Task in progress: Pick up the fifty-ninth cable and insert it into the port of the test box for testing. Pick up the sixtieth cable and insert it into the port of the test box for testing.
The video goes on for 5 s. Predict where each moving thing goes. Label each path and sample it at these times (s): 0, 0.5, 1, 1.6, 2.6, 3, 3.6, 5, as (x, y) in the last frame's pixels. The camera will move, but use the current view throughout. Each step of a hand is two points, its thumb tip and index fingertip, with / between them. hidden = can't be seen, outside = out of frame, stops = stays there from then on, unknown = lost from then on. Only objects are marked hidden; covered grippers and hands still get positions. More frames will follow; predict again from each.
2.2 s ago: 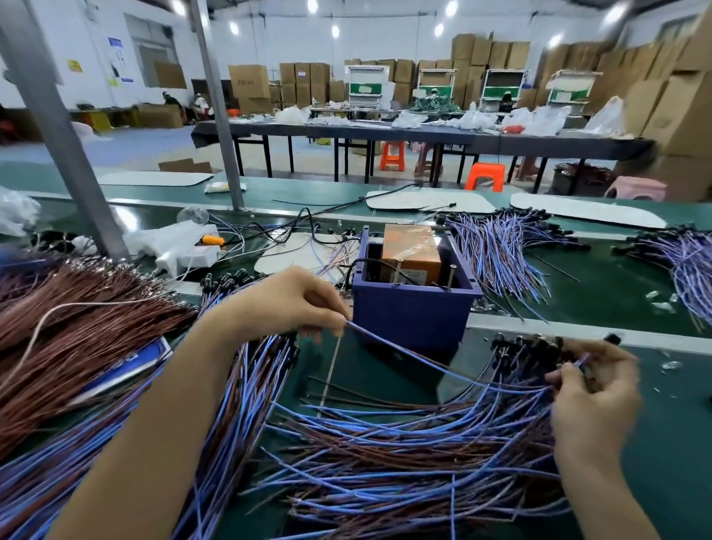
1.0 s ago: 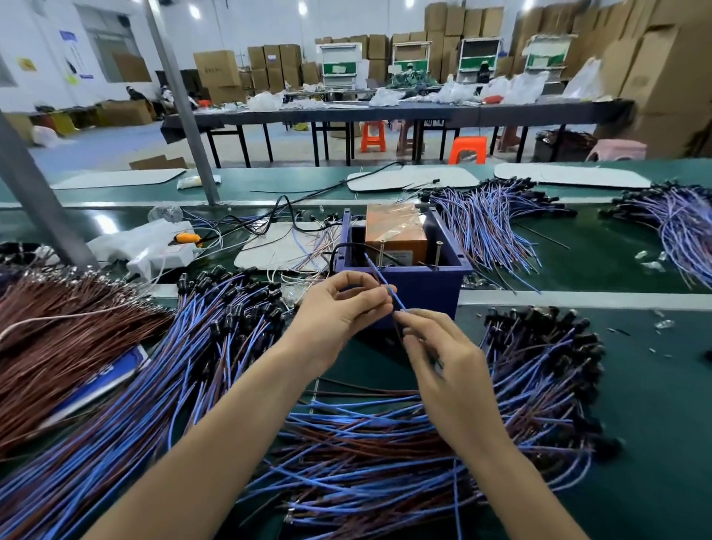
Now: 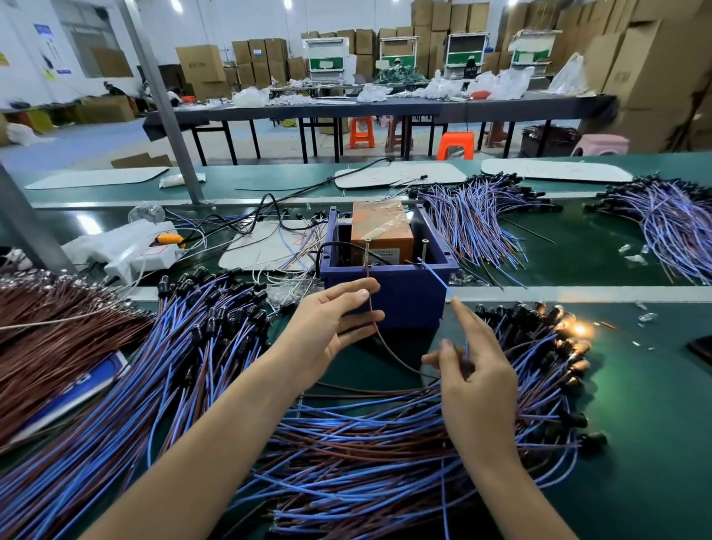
blue and brown cable with black lamp socket: hidden hidden hidden (299, 393) (407, 353) (416, 364) (431, 377) (428, 383)
left hand: (363, 293)/(378, 283) (361, 314)/(388, 317) (264, 331)/(267, 308) (389, 351)/(398, 326) (362, 297)/(364, 295) (375, 312)/(381, 302) (369, 307)/(380, 285) (359, 305)/(378, 296)
right hand: (442, 342)/(449, 297) (433, 347)/(418, 321) (362, 394)/(353, 385) (365, 374)/(333, 360) (405, 350)/(397, 322) (412, 346)/(397, 317) (445, 348)/(435, 317) (439, 346)/(440, 306)

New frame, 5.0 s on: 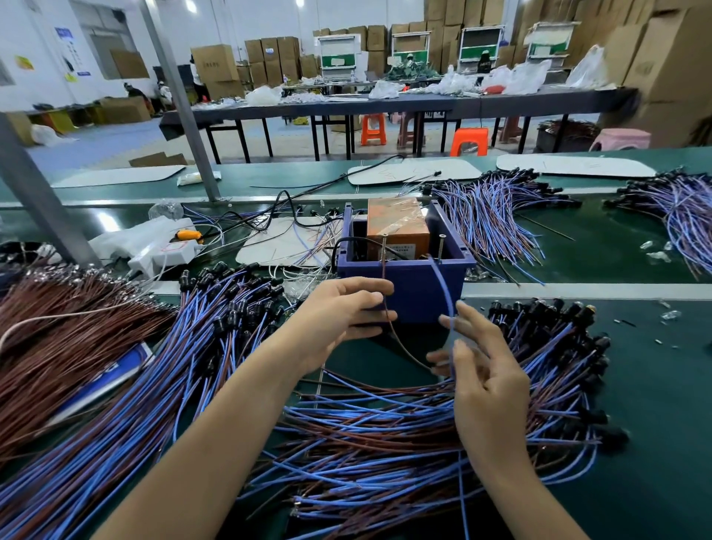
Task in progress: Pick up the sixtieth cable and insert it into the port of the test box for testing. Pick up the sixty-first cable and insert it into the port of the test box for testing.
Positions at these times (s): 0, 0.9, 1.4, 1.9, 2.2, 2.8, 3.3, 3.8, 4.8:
blue and brown cable with black lamp socket: hidden (266, 375) (364, 360) (451, 363) (442, 367) (423, 364) (441, 369) (445, 377) hidden
left hand: (376, 299)/(395, 290) (318, 319)/(331, 303) (409, 337)/(416, 314) (344, 302)/(346, 298) (374, 280)/(379, 277) (392, 289)/(394, 284) (377, 290)/(388, 277) (396, 314)/(411, 295) (287, 313)/(292, 307)
right hand: (457, 340)/(458, 300) (378, 383)/(363, 363) (452, 325)/(434, 298) (515, 338)/(517, 314) (471, 341)/(479, 332) (417, 344)/(407, 311) (439, 338)/(429, 310) (446, 334)/(429, 310) (391, 379)/(362, 365)

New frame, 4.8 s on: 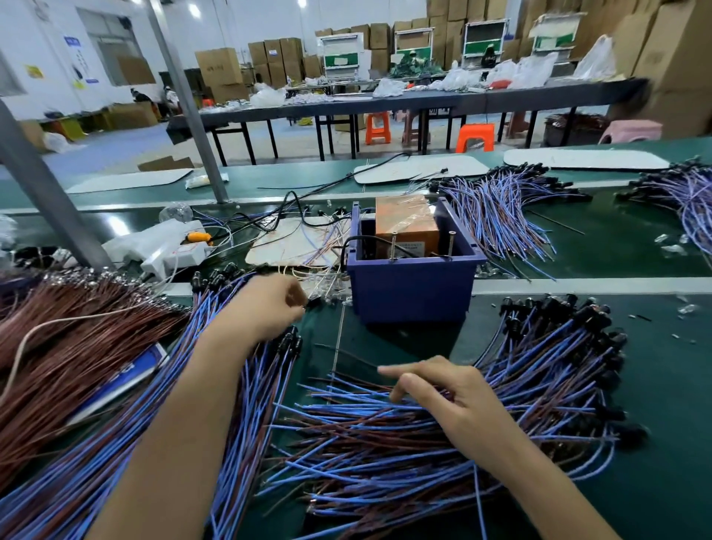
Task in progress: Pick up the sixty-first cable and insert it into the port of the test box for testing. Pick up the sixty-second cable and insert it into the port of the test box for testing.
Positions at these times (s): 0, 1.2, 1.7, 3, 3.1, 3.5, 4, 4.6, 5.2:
blue and brown cable with black lamp socket: (254, 373) (450, 326) (466, 338) (433, 363) (441, 359) (455, 372) (452, 366) (455, 359) (459, 357)
left hand: (298, 312)/(303, 306) (410, 335)/(426, 339) (320, 279)/(328, 266) (408, 285)/(387, 272) (416, 295)/(400, 287) (416, 306)/(419, 290) (405, 305)/(405, 277) (404, 299)/(401, 274) (403, 297)/(398, 271)
right hand: (404, 377)/(375, 363) (563, 320)/(549, 308) (534, 333)/(537, 324) (427, 349)/(409, 337) (435, 342)/(420, 330) (463, 333)/(449, 308) (456, 345)/(453, 300) (469, 342)/(448, 302) (478, 338)/(454, 295)

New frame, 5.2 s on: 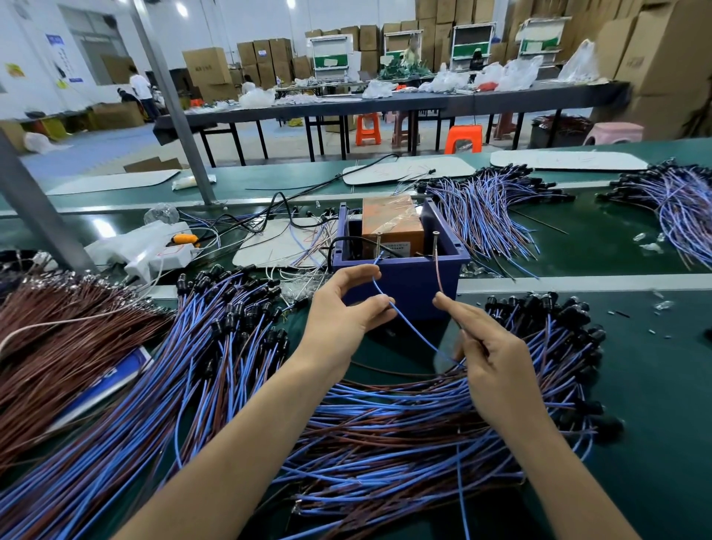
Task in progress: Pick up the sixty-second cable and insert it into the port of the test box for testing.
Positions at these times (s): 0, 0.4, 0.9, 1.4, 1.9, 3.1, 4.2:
blue and brown cable with black lamp socket: hidden hidden hidden hidden (257, 393) (441, 331) (424, 360)
left hand: (388, 296)/(383, 271) (385, 295)/(377, 270) (380, 292)/(376, 275) (285, 344)/(285, 329) (271, 342)/(284, 330) (366, 331)/(378, 337) (378, 263)/(377, 253)
right hand: (462, 336)/(437, 295) (459, 336)/(438, 293) (457, 338)/(432, 297) (409, 385)/(379, 389) (407, 381)/(381, 384) (518, 314)/(530, 310) (394, 355)/(381, 317)

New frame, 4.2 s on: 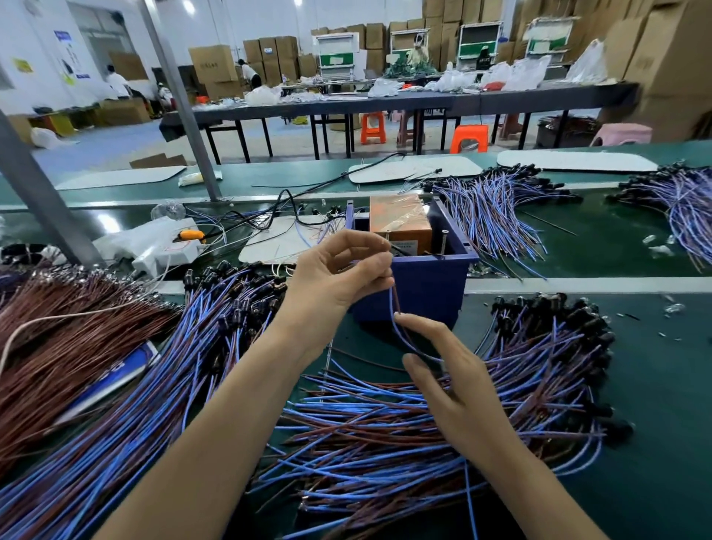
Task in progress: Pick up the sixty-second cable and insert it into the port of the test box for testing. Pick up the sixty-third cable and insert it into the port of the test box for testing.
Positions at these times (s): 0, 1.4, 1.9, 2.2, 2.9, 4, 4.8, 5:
blue and brown cable with black lamp socket: (434, 359) (447, 361) (448, 362) (449, 365) (450, 363) hidden hidden hidden
blue and brown cable with black lamp socket: hidden hidden hidden hidden hidden (267, 393) (383, 330) (388, 331)
left hand: (389, 261)/(388, 250) (392, 286)/(398, 267) (390, 279)/(392, 267) (396, 278)/(390, 264) (395, 274)/(383, 263) (302, 353)/(302, 338) (430, 328)/(436, 285) (412, 321)/(441, 286)
right hand: (403, 353)/(390, 315) (477, 329)/(465, 303) (468, 329)/(454, 308) (463, 330)/(447, 309) (470, 330)/(455, 308) (379, 382)/(380, 409) (433, 333)/(410, 307) (460, 323)/(429, 319)

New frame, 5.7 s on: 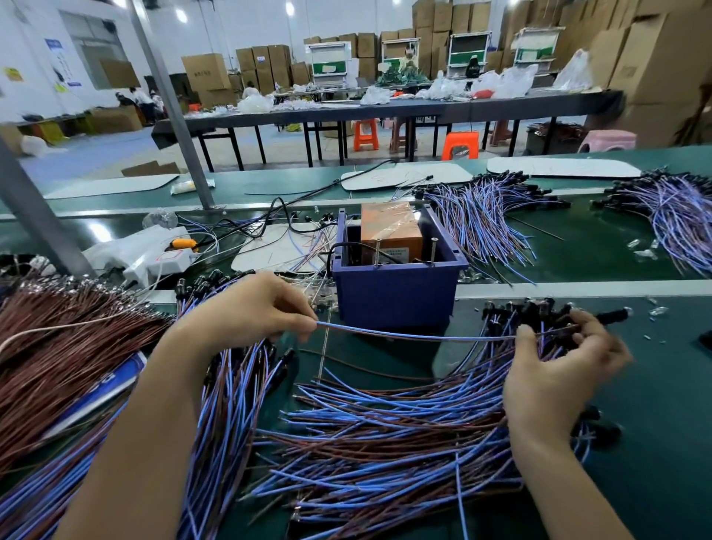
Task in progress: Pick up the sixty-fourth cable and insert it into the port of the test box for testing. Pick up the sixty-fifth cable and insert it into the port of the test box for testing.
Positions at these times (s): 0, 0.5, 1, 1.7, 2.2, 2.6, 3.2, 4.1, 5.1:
blue and brown cable with black lamp socket: (462, 338) (425, 380) (410, 386) (412, 391) (423, 391) (423, 391) hidden hidden hidden
blue and brown cable with black lamp socket: hidden hidden hidden hidden hidden hidden hidden (431, 352) (419, 373)
left hand: (318, 325)/(318, 334) (364, 278)/(377, 272) (398, 288)/(406, 284) (384, 300)/(382, 297) (379, 300)/(388, 288) (379, 300)/(389, 288) (288, 335)/(283, 318) (411, 353)/(426, 329) (388, 341)/(394, 333)
right hand: (523, 325)/(565, 316) (433, 337)/(439, 326) (404, 356)/(387, 330) (422, 343)/(404, 322) (431, 339)/(414, 316) (429, 342)/(412, 316) (370, 390)/(348, 398) (486, 317)/(515, 280) (400, 354)/(398, 353)

